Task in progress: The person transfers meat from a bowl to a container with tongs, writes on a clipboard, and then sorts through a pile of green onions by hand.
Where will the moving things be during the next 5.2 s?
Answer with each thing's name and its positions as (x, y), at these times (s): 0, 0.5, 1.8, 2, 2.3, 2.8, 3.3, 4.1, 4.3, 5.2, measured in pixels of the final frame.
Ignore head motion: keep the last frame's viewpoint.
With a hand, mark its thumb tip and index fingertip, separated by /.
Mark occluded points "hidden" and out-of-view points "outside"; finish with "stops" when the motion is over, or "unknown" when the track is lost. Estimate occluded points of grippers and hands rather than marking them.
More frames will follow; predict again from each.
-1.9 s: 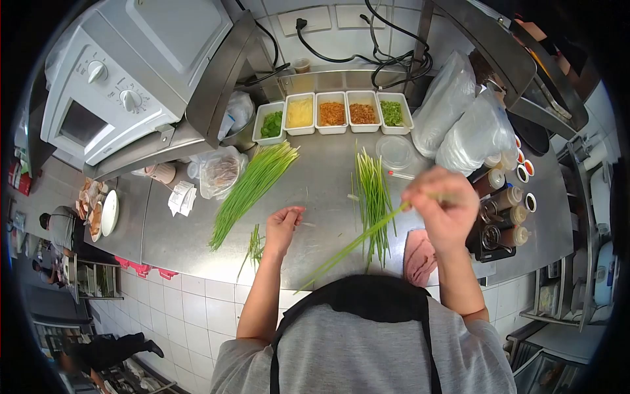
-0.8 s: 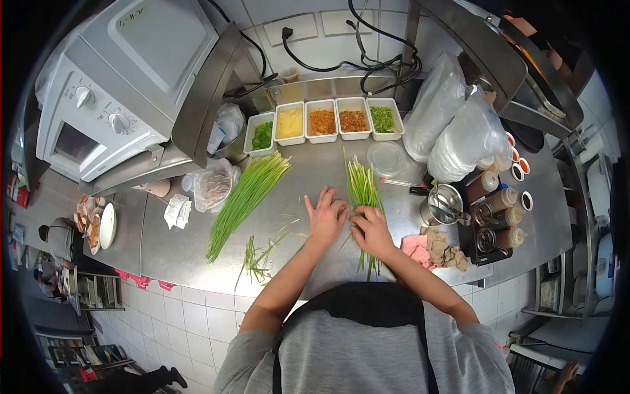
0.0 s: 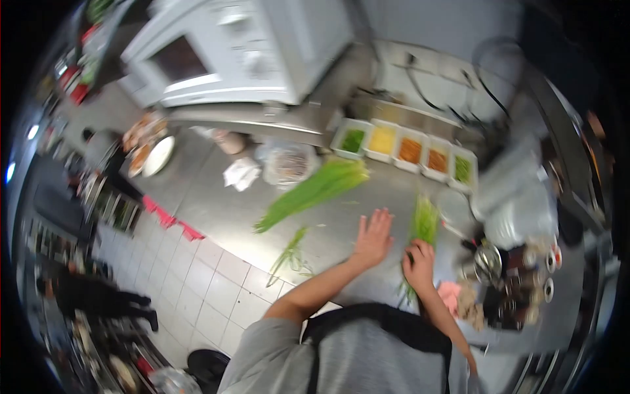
small bunch of trimmed green onions: (421, 246) (415, 248) (428, 245) (428, 243) (427, 241) (426, 242) (426, 245) (433, 257) stops
pile of green onion scraps: (290, 254) (290, 254) (290, 254) (290, 254) (290, 254) (290, 254) (290, 254) (289, 252) (304, 249) hidden
left hand: (388, 236)/(385, 212) (357, 241)/(341, 219) (414, 239)/(413, 224) (420, 233)/(422, 221) (419, 229)/(421, 222) (417, 228)/(418, 225) (408, 208)/(407, 211) (306, 248)/(286, 235) (326, 248)/(315, 229) (342, 195)/(344, 186)
right hand: (408, 257)/(410, 251) (403, 258)/(404, 249) (445, 240)/(447, 229) (443, 231)/(443, 228) (430, 240)/(430, 238) (428, 244)/(427, 244) (434, 243)/(434, 242) (400, 393)/(397, 374) (392, 382)/(387, 365) outside

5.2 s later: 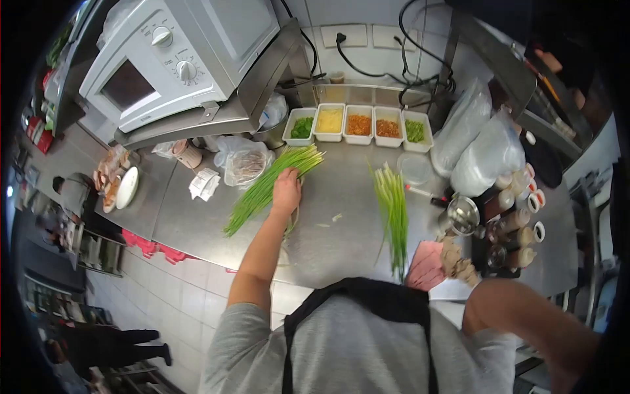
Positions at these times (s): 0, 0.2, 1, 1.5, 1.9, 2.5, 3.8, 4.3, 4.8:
single green onion with forked leaves: hidden hidden (321, 176) (371, 213) (375, 215) (372, 226) (375, 231) (409, 211) (387, 222)
left hand: (299, 181)/(298, 172) (300, 178)/(299, 171) (323, 174)/(324, 171) (367, 218)/(371, 216) (369, 219)/(373, 217) (372, 219)/(374, 214) (372, 235)/(374, 239) (311, 220)/(311, 231) (391, 221)/(394, 220)

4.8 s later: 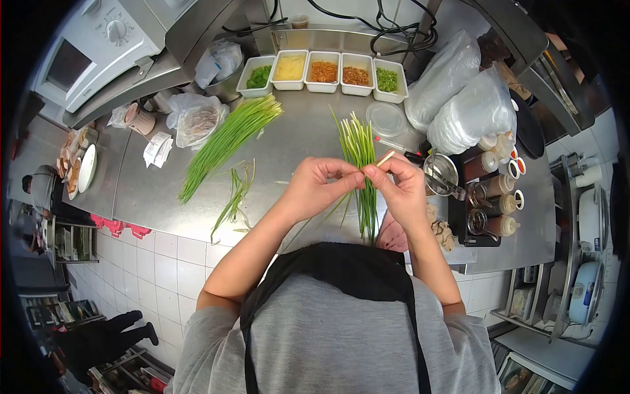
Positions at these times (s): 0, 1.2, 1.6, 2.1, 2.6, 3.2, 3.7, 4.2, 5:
single green onion with forked leaves: (352, 180) (403, 159) (418, 163) (392, 165) (373, 165) hidden hidden hidden hidden
left hand: (358, 180)/(361, 178) (305, 203)/(314, 209) (279, 177)/(291, 181) (315, 197)/(321, 203) (269, 185)/(278, 191) (323, 195)/(315, 168) (245, 124)/(238, 112) (249, 128)/(246, 118) (253, 120)/(250, 116)
right hand: (367, 169)/(371, 176) (446, 139)/(435, 143) (453, 151)/(446, 156) (425, 152)/(423, 155) (373, 132)/(369, 134) (345, 162)/(351, 141) (354, 159)/(358, 140) unknown

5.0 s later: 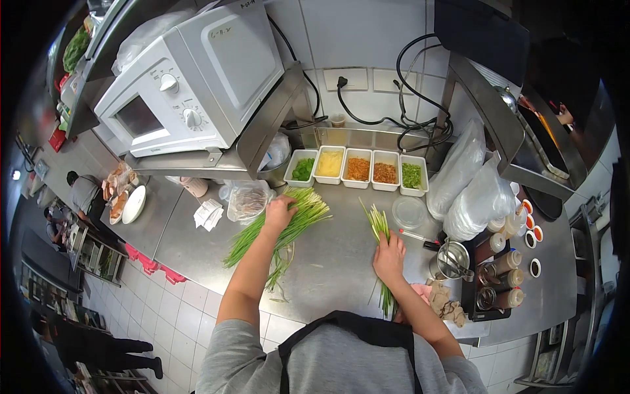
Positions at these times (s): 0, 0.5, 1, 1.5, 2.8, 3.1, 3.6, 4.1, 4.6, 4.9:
single green onion: (279, 214) (278, 208) (348, 252) (340, 260) (350, 256) (362, 248) (378, 251) hidden hidden hidden
single green onion: hidden hidden hidden hidden hidden hidden hidden hidden (284, 220) (296, 223)
left hand: (296, 209)/(294, 204) (291, 194)/(291, 194) (350, 248)/(351, 247) (346, 249)/(349, 247) (335, 253)/(343, 248) (333, 261)/(346, 264) (318, 262)/(325, 265) (307, 229)/(306, 221) (295, 212)/(294, 210) (303, 220)/(307, 217)
right hand: (379, 248)/(383, 232) (378, 247)/(383, 230) (367, 229)/(363, 230) (351, 280)/(349, 270) (374, 250)/(374, 247) (387, 237)/(388, 236) (394, 248)/(395, 246) (375, 236)/(379, 227) (363, 263)/(367, 241) (349, 253)/(352, 236)

